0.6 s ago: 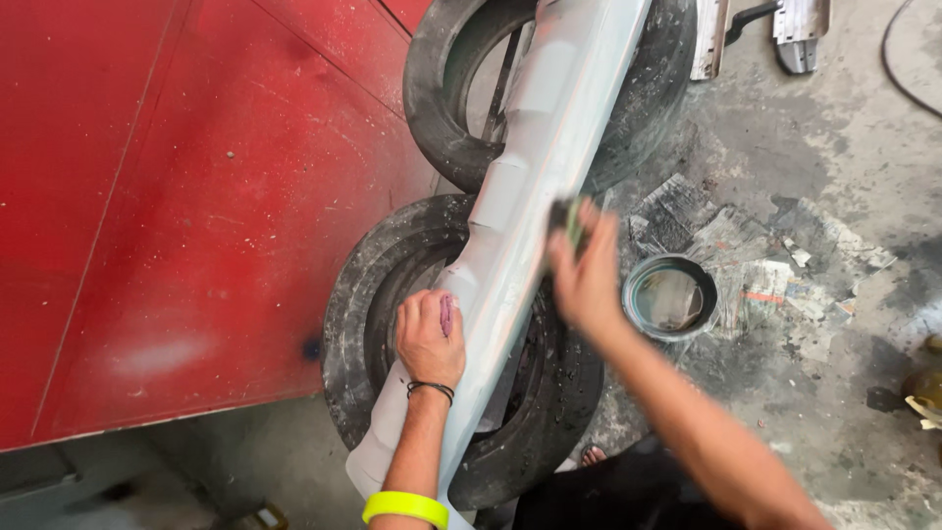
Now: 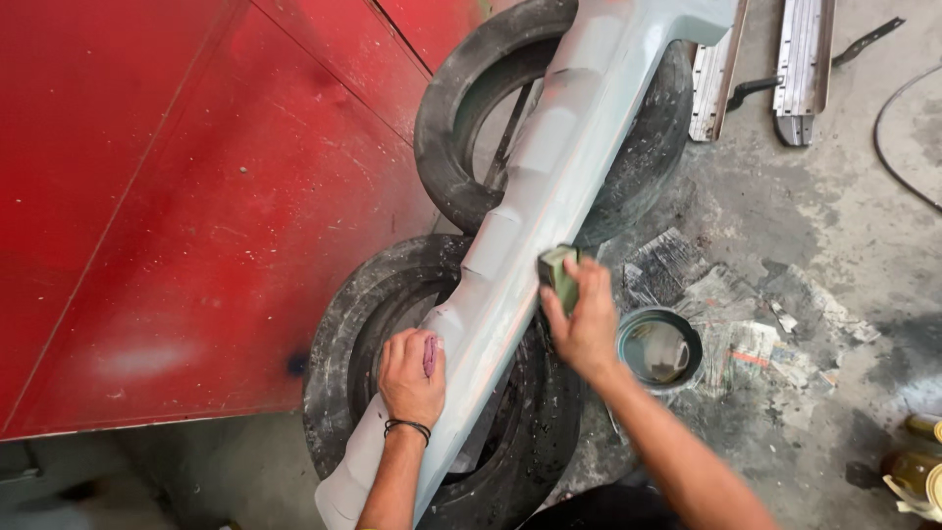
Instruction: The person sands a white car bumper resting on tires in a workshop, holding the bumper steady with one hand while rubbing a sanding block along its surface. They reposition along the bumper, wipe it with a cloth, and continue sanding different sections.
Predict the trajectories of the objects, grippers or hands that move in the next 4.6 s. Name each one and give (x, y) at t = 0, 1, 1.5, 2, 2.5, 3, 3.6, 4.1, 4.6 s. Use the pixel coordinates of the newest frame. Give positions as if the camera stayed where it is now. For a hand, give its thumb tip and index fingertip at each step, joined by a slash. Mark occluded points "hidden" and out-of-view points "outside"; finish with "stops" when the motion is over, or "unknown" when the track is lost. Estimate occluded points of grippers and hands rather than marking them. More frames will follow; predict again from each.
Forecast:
green and black sanding block: (558, 277) (487, 402) (487, 394) (486, 386) (496, 329) (526, 332) (489, 391) (499, 299) (535, 249)
small purple cloth: (430, 355) (440, 348) (502, 362) (404, 450) (405, 454) (401, 459) (400, 464) (397, 463) (387, 467)
left hand: (439, 347)/(432, 336) (455, 336)/(445, 331) (489, 358)/(489, 357) (411, 444)/(396, 439) (411, 445)/(395, 438) (407, 451)/(394, 443) (405, 453)/(391, 445) (403, 454)/(390, 444) (394, 452)/(380, 447)
right hand: (546, 261)/(575, 229) (503, 394)/(485, 371) (470, 426)/(455, 400) (496, 422)/(477, 395) (496, 361)/(481, 331) (528, 368)/(516, 337) (508, 392)/(491, 365) (514, 334)/(489, 314) (536, 284)/(523, 253)

